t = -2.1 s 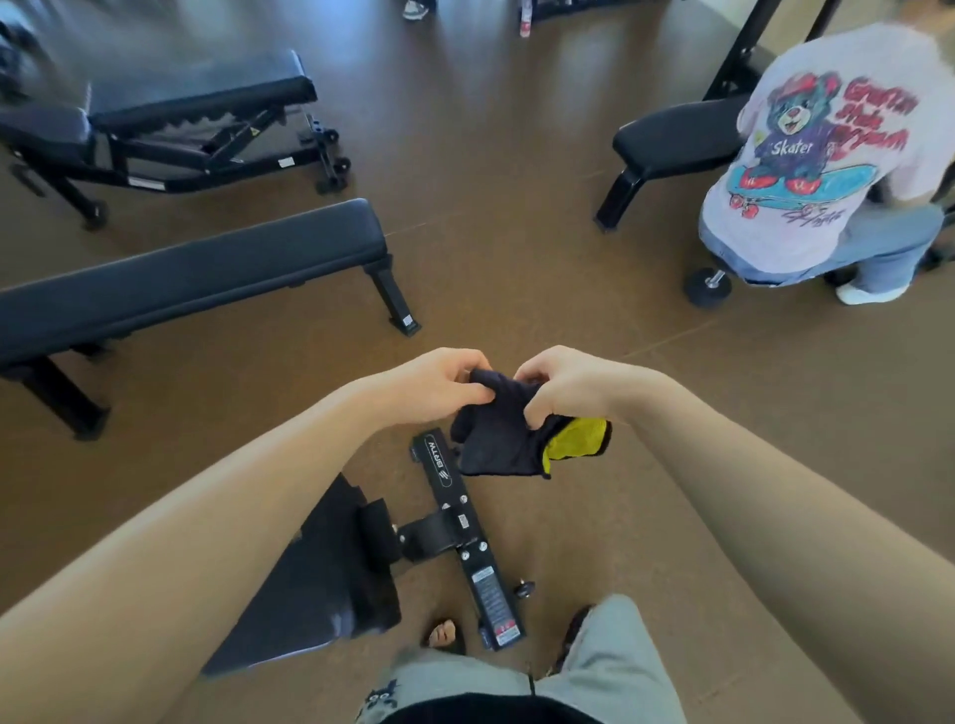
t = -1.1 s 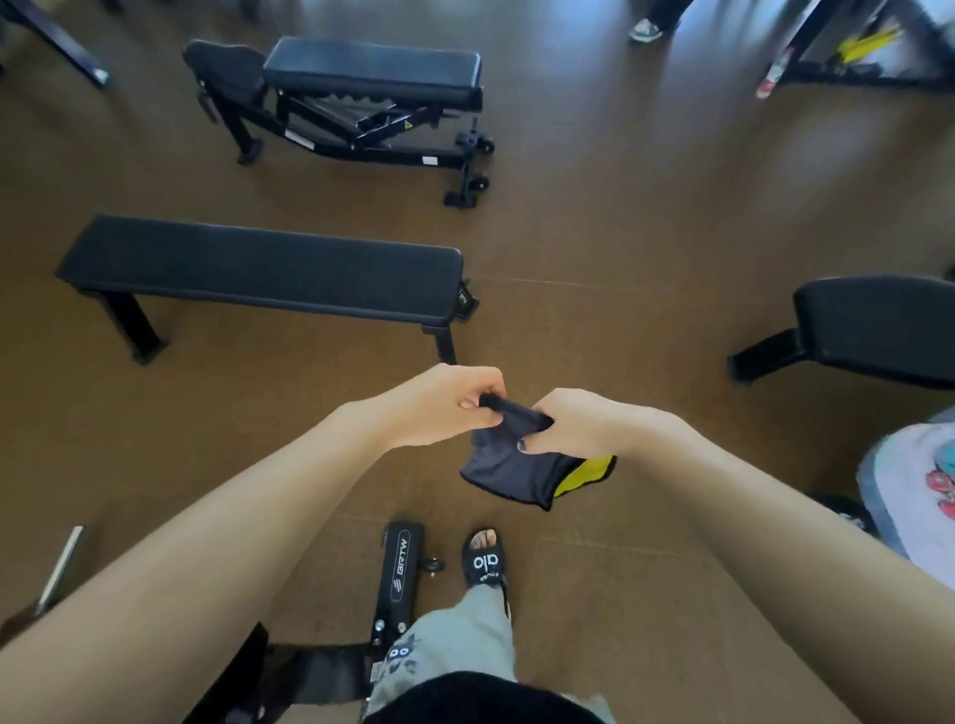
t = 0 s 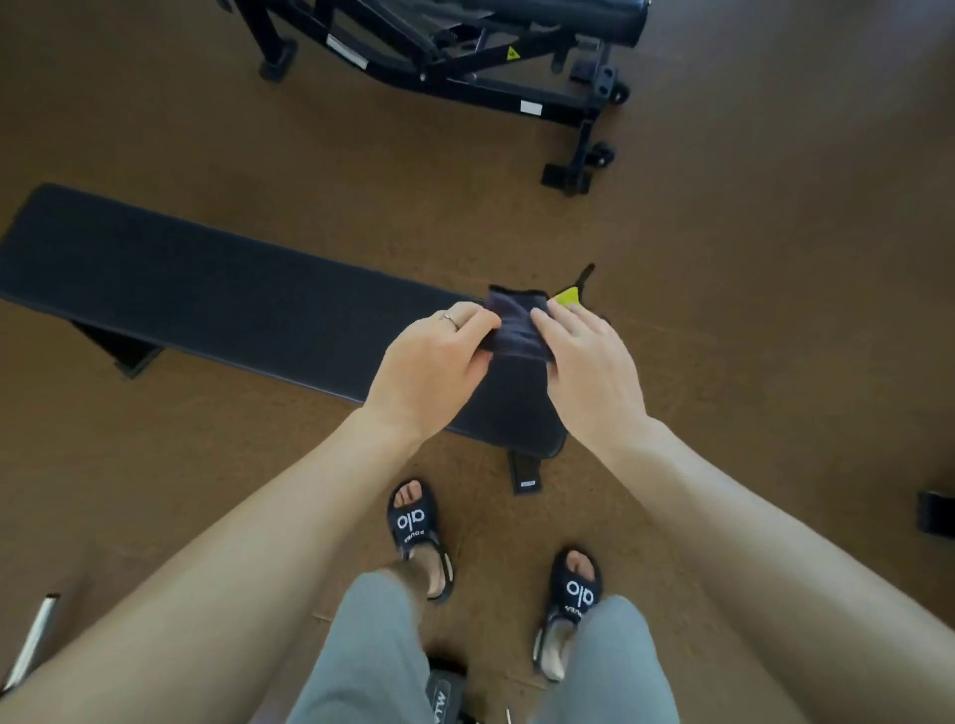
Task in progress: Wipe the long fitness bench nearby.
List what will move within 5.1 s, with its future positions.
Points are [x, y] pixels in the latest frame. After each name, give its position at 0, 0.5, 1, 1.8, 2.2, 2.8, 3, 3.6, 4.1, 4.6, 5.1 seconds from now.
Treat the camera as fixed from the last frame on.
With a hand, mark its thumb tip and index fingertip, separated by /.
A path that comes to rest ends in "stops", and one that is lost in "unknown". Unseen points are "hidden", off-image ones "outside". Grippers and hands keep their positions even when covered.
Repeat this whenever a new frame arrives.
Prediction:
gray and yellow cleaning cloth: [530, 319] [515, 375] [528, 343] [537, 401] [542, 408] [532, 413] [550, 376] [551, 396] [543, 400] [522, 394] [504, 322]
left hand: [480, 349]/[486, 328] [469, 384]/[469, 376] [464, 380]/[465, 378] [461, 381]/[464, 376] [464, 382]/[464, 378] [464, 386]/[465, 377] [464, 385]/[465, 376] [420, 365]/[423, 355] [415, 367]/[419, 356] [412, 366]/[420, 356] [402, 363]/[405, 358]
right hand: [554, 363]/[543, 319] [479, 386]/[488, 361] [499, 355]/[502, 329] [511, 421]/[512, 394] [522, 425]/[530, 398] [503, 425]/[516, 398] [531, 382]/[544, 356] [535, 404]/[554, 383] [520, 401]/[540, 379] [490, 397]/[507, 372] [487, 333]/[492, 311]

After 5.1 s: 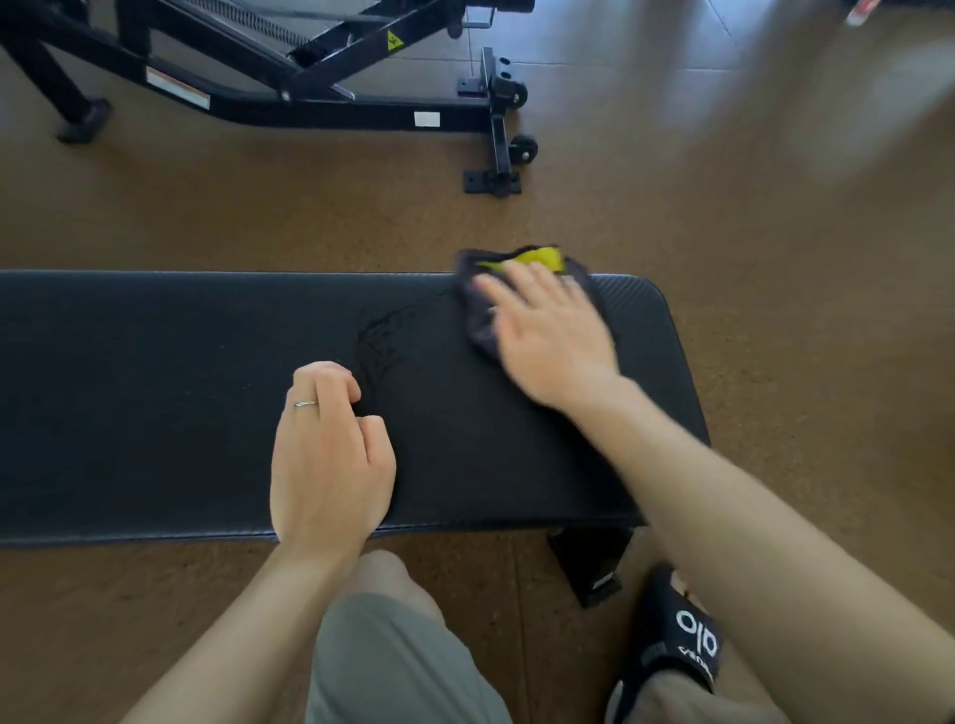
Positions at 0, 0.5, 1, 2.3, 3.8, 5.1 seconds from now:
gray and yellow cleaning cloth: [522, 293] [492, 305] [574, 371] [638, 323] [552, 438] [313, 352]
left hand: [349, 419]/[355, 401] [349, 424]/[360, 412] [358, 423]/[366, 416] [353, 423]/[366, 418] [346, 419]/[363, 423] [210, 442]/[211, 406]
right hand: [502, 316]/[490, 287] [471, 338]/[460, 305] [540, 404]/[531, 355] [610, 336]/[612, 296] [528, 497]/[510, 443] [298, 396]/[276, 356]

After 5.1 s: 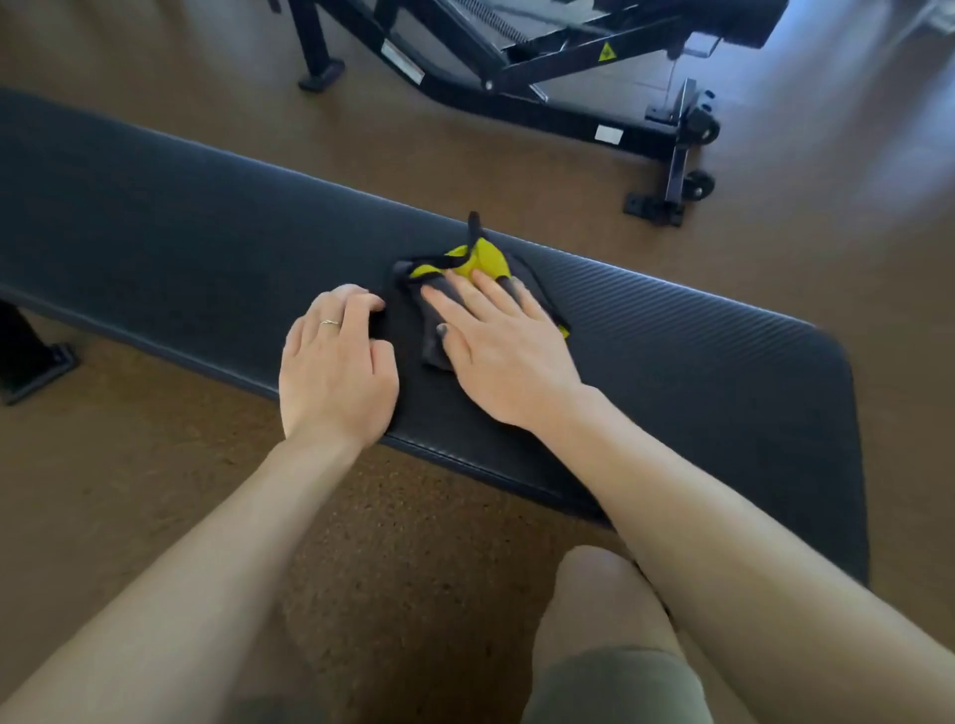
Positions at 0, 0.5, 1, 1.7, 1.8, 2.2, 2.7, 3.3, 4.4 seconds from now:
gray and yellow cleaning cloth: [475, 294] [464, 362] [427, 337] [481, 245] [588, 259] [436, 237] [348, 311] [331, 327] [357, 326]
left hand: [368, 341]/[376, 312] [355, 321]/[367, 308] [345, 313]/[362, 302] [335, 323]/[344, 316] [332, 325]/[344, 319] [339, 311]/[350, 312] [242, 293]/[247, 294] [231, 289]/[240, 295] [233, 289]/[242, 293]
right hand: [452, 326]/[440, 289] [426, 402]/[424, 357] [386, 380]/[381, 335] [459, 265]/[448, 242] [562, 256]/[556, 239] [386, 255]/[391, 226] [285, 337]/[319, 301] [273, 350]/[313, 312] [319, 358]/[343, 316]

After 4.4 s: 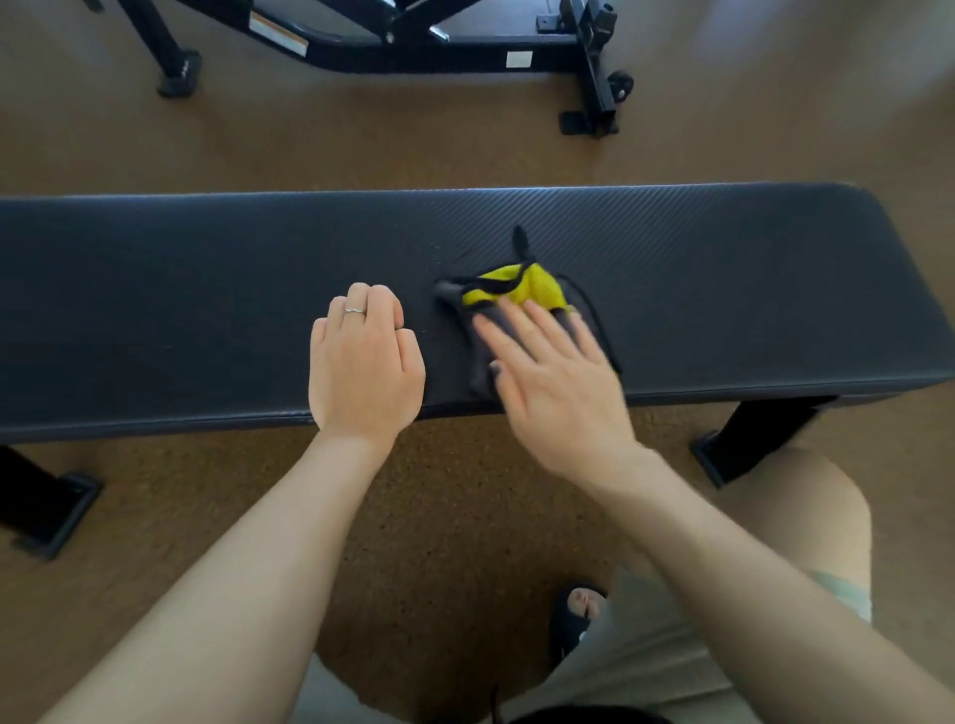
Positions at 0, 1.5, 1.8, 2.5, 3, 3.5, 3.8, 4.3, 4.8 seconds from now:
gray and yellow cleaning cloth: [521, 319] [390, 340] [455, 316] [330, 265] [537, 193] [493, 204] [380, 312] [340, 335] [383, 357]
left hand: [387, 331]/[391, 331] [253, 319]/[275, 308] [256, 320]/[277, 308] [248, 319]/[266, 316] [256, 321]/[273, 315] [253, 327]/[269, 316] [252, 326]/[265, 316] [165, 351]/[169, 328] [162, 369]/[159, 340]
right hand: [504, 361]/[492, 316] [394, 408]/[349, 373] [452, 368]/[413, 341] [320, 316]/[284, 287] [498, 208]/[491, 181] [479, 244]/[458, 212] [375, 377]/[345, 336] [348, 408]/[299, 373] [421, 412]/[345, 392]

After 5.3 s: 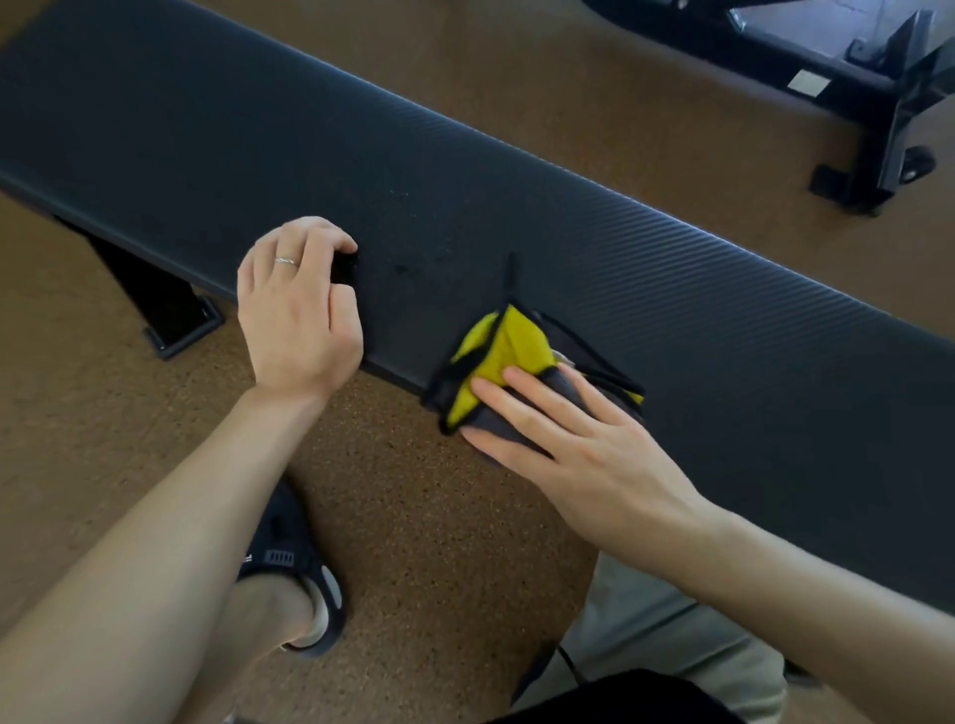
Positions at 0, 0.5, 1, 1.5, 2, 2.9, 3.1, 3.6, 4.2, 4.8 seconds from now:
gray and yellow cleaning cloth: [516, 381] [498, 361] [451, 324] [400, 257] [387, 195] [570, 201] [598, 220] [528, 254] [600, 200] [366, 248]
left hand: [327, 289]/[343, 252] [311, 277]/[339, 247] [310, 280]/[332, 249] [277, 253]/[281, 223] [257, 252]/[273, 221] [263, 259]/[283, 233] [271, 255]/[287, 230] [269, 257]/[284, 235] [273, 265]/[288, 241] [186, 152]/[200, 149]
right hand: [546, 455]/[471, 410] [510, 441]/[450, 388] [437, 405]/[407, 340] [367, 321]/[349, 264] [358, 241]/[332, 198] [536, 224]/[525, 178] [556, 247]/[548, 203] [501, 301]/[480, 254] [587, 173]/[586, 165] [308, 299]/[321, 246]

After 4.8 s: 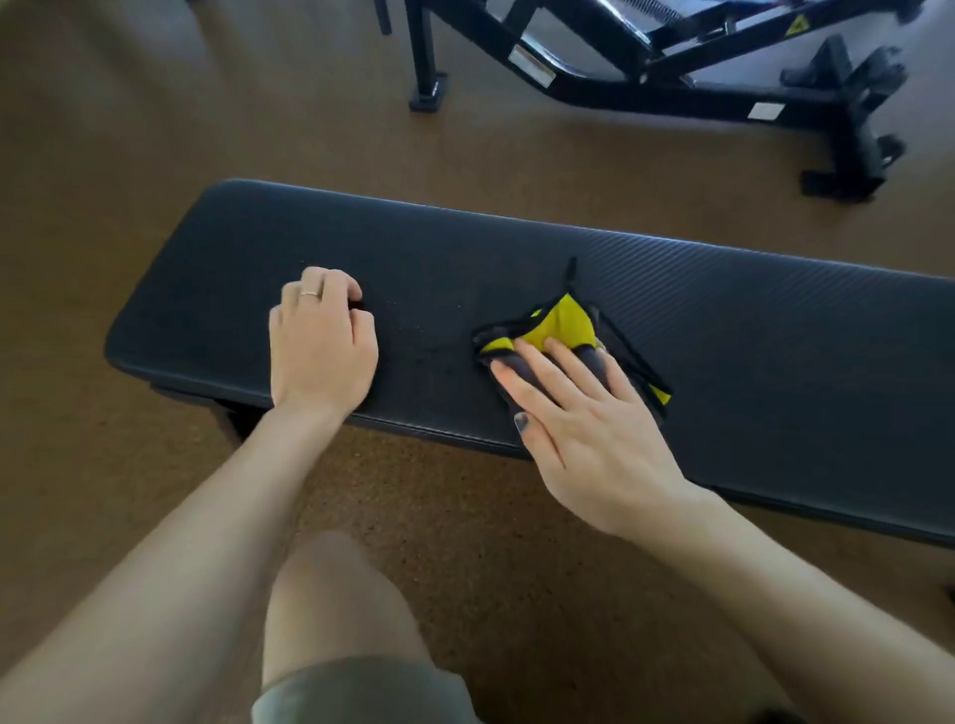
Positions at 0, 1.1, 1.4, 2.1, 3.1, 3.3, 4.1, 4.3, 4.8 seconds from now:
gray and yellow cleaning cloth: [557, 355] [546, 380] [503, 390] [523, 384] [466, 328] [497, 387] [548, 241] [420, 233] [464, 221]
right hand: [523, 417]/[501, 364] [481, 422]/[489, 367] [514, 459]/[461, 403] [512, 450]/[481, 397] [421, 377]/[412, 329] [472, 460]/[446, 406] [491, 270]/[496, 237] [387, 274]/[376, 243] [415, 249]/[419, 214]

